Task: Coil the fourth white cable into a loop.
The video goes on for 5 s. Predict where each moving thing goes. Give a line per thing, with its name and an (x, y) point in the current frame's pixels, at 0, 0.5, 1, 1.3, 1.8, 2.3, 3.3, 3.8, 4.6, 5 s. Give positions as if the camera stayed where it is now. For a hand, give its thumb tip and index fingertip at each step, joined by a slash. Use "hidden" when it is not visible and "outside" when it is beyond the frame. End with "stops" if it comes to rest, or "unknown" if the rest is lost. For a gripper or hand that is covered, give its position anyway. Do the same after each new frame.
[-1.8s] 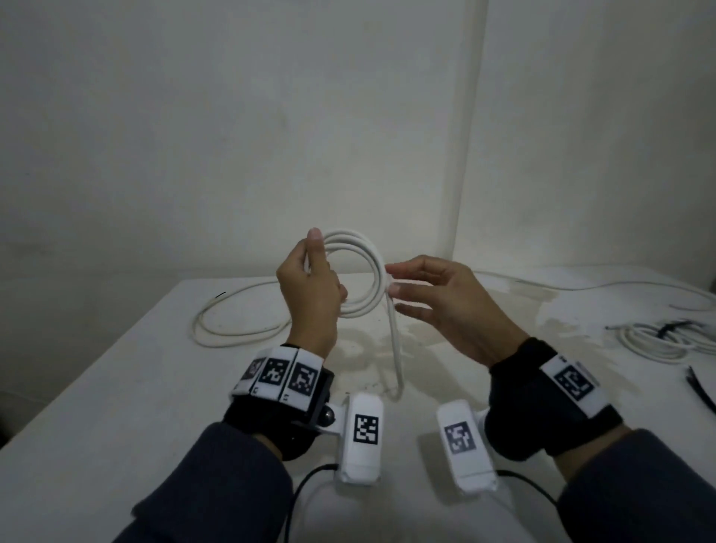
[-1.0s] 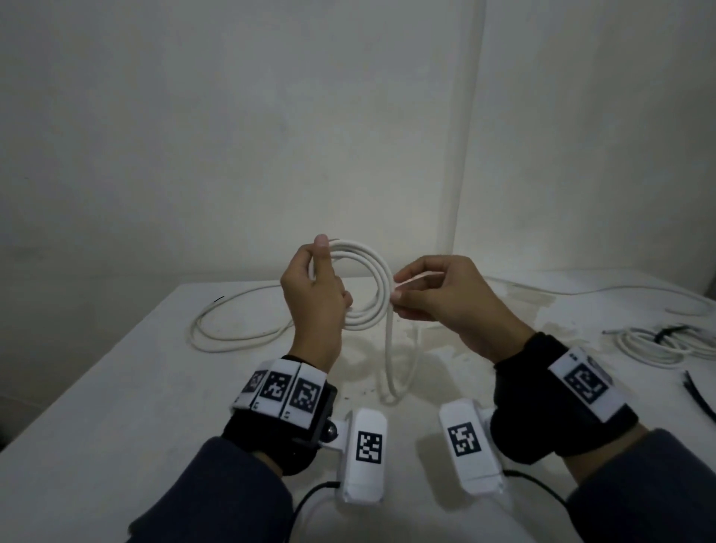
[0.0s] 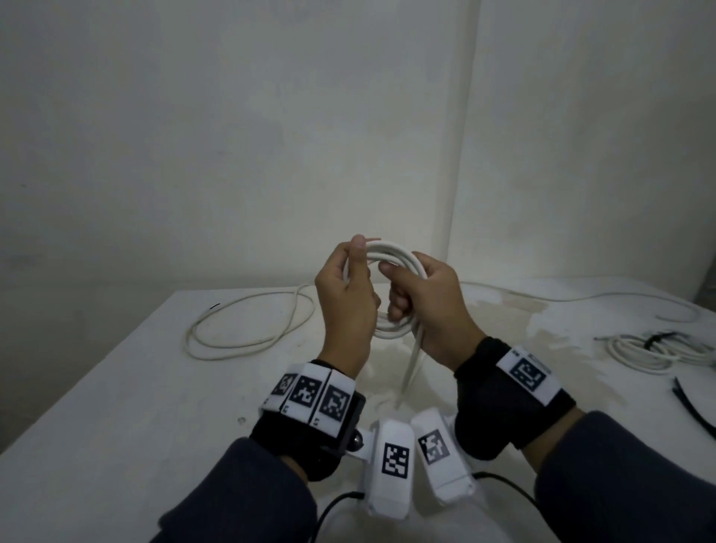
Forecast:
white cable: (386, 288) (442, 260) (414, 308) (394, 343) (391, 352) (387, 355) (382, 372) (379, 370) (378, 367) (378, 355)
left hand: (357, 236)/(382, 249) (386, 316)/(394, 376) (361, 309)/(353, 296) (358, 321)/(364, 304) (367, 327)/(391, 316) (364, 329)/(379, 322) (373, 324)/(387, 333) (366, 326)/(380, 330) (361, 320)/(369, 313) (361, 302)/(368, 314)
right hand: (382, 265)/(383, 271) (472, 218)/(477, 257) (438, 272)/(434, 297) (408, 306)/(419, 334) (400, 310)/(416, 339) (397, 317)/(387, 319) (377, 345)/(383, 341) (374, 352)/(382, 333) (368, 343)/(384, 302) (373, 328)/(392, 317)

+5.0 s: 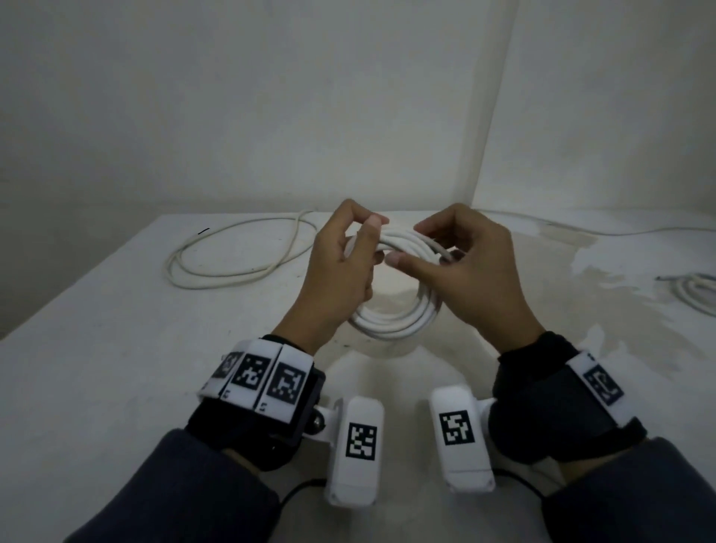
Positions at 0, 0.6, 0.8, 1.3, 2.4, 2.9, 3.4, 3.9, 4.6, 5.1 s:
white cable: (394, 286) (365, 266) (372, 264) (426, 283) (379, 295) (372, 296) (377, 291) (374, 287) (390, 293) (396, 306)
left hand: (374, 216)/(383, 232) (313, 214)/(330, 223) (316, 217)/(329, 226) (393, 270)/(386, 245) (350, 236)/(344, 265) (340, 238)/(337, 262) (337, 245)/(341, 264) (327, 245)/(342, 262) (355, 242)/(373, 250) (392, 256)/(396, 269)
right hand: (389, 249)/(414, 236) (408, 239)/(396, 242) (414, 229)/(394, 228) (449, 228)/(455, 240) (412, 263)/(398, 249) (408, 283)/(410, 277) (415, 282)/(408, 270) (406, 255)/(397, 259) (409, 275)/(419, 260) (410, 287)/(405, 292)

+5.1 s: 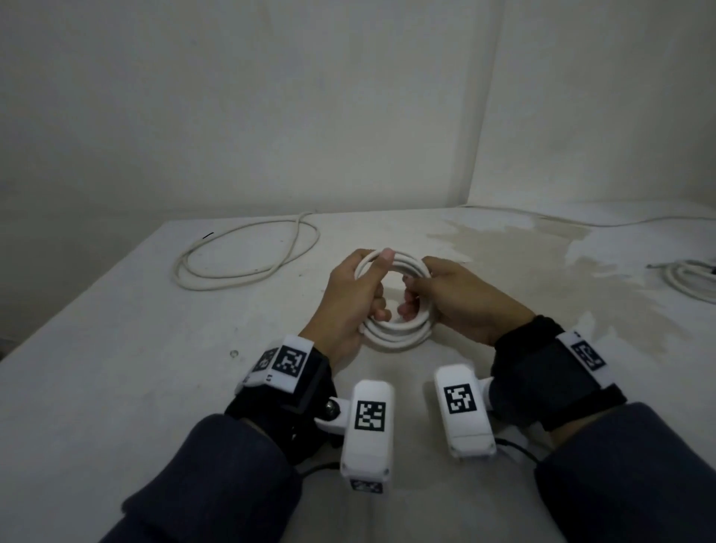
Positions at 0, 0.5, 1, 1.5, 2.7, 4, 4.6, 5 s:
white cable: (394, 299) (389, 301) (392, 304) (365, 284) (365, 285) (387, 288) (403, 285) (429, 283)
left hand: (388, 251)/(392, 264) (386, 252)/(391, 257) (396, 259)/(405, 261) (342, 235)/(341, 257) (344, 238)/(339, 262) (359, 243)/(377, 245) (370, 242)/(393, 238) (395, 241)/(418, 248)
right hand: (407, 281)/(402, 285) (432, 230)/(423, 234) (465, 218)/(458, 215) (401, 278)/(407, 269) (399, 289)/(401, 268) (401, 257)/(398, 254) (421, 245)/(398, 242) (425, 217)/(426, 242)

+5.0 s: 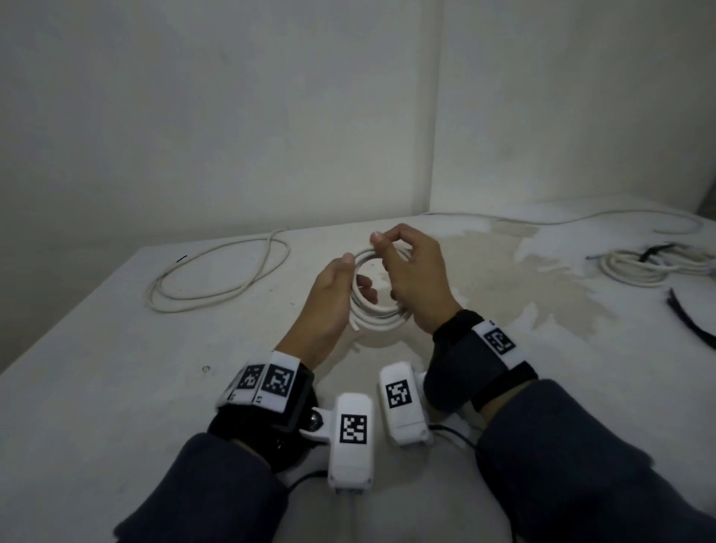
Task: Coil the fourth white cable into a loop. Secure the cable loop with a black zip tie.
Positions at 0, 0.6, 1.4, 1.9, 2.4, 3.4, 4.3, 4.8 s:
white cable: (380, 289) (433, 285) (464, 320) (440, 306) (360, 301) (378, 283) (374, 303) (370, 298)
black zip tie: (694, 321) (694, 321) (668, 312) (616, 232) (362, 233) (385, 242) (372, 250) (360, 253)
left hand: (347, 254)/(369, 258) (417, 235)/(428, 245) (444, 276)/(460, 276) (422, 267)/(436, 262) (339, 264)/(351, 261) (339, 253)/(361, 266) (358, 243)/(374, 266) (356, 253)/(366, 258)
right hand: (371, 230)/(375, 253) (429, 228)/(425, 247) (671, 312)/(688, 315) (601, 254)/(605, 252) (358, 262)/(373, 260) (387, 247)/(369, 237) (365, 267)/(353, 254) (371, 240)/(361, 246)

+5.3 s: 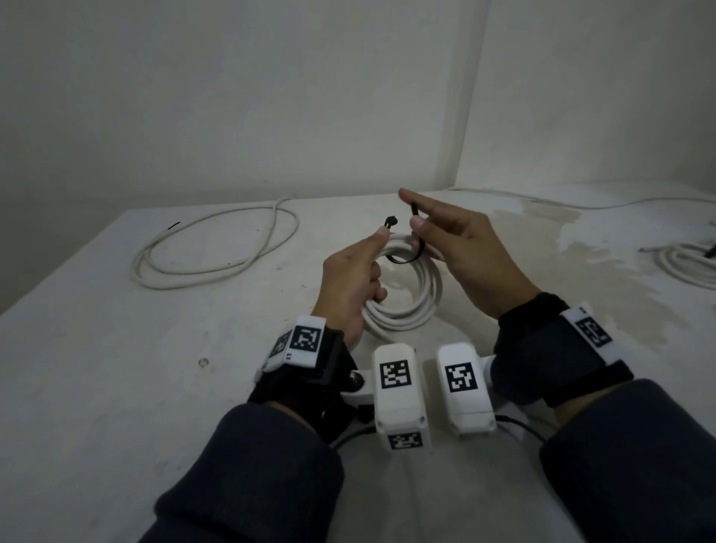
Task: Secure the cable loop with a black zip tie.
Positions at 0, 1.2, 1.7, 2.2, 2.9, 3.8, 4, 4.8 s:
white cable: (402, 286) (406, 293) (407, 293) (407, 294) (408, 293) (407, 294) (411, 294) (411, 301)
black zip tie: (415, 249) (408, 251) (408, 251) (408, 252) (410, 250) (403, 239) (409, 241) (414, 243)
left hand: (388, 230)/(401, 242) (396, 231)/(407, 244) (396, 231)/(408, 247) (398, 235)/(408, 247) (400, 230)/(413, 244) (393, 224)/(409, 244) (398, 227)/(410, 246) (406, 232)/(402, 261)
right hand: (413, 217)/(402, 185) (405, 238)/(398, 220) (403, 240)/(399, 226) (400, 234)/(393, 217) (406, 226)/(401, 215) (401, 243)/(397, 220) (406, 230)/(408, 202) (414, 225)/(404, 235)

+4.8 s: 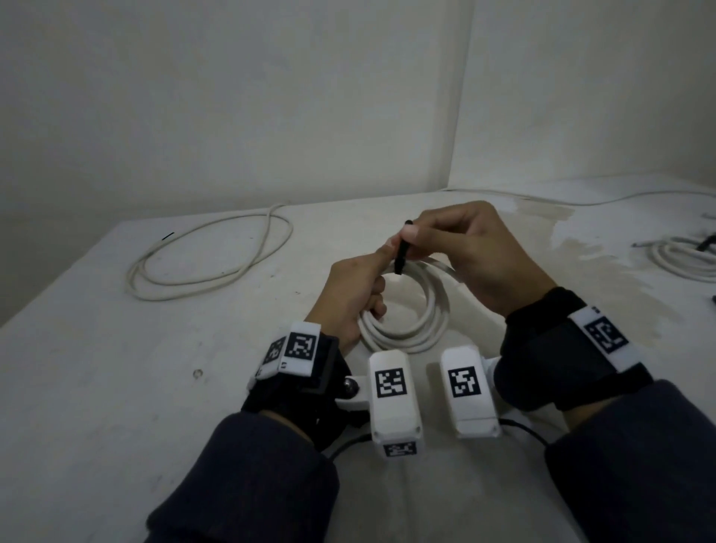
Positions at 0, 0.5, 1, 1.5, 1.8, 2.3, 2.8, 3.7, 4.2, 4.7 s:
black zip tie: (404, 247) (413, 236) (409, 219) (388, 235) (377, 233) (380, 228) (386, 236) (417, 233) (414, 233) (398, 239)
left hand: (396, 236)/(393, 265) (391, 244)/(397, 257) (413, 245)/(418, 253) (396, 247)/(393, 262) (391, 244)/(388, 258) (391, 258)/(383, 266) (400, 243)/(386, 264) (413, 259)/(399, 268) (415, 255)/(404, 271) (402, 254)/(397, 269)
right hand: (402, 229)/(393, 240) (401, 248)/(397, 237) (405, 235)/(402, 226) (404, 243)/(410, 254) (409, 236)/(417, 249) (411, 234)/(400, 242) (398, 221)/(377, 236) (413, 227)/(416, 228) (410, 229)/(410, 230) (402, 240)/(394, 249)

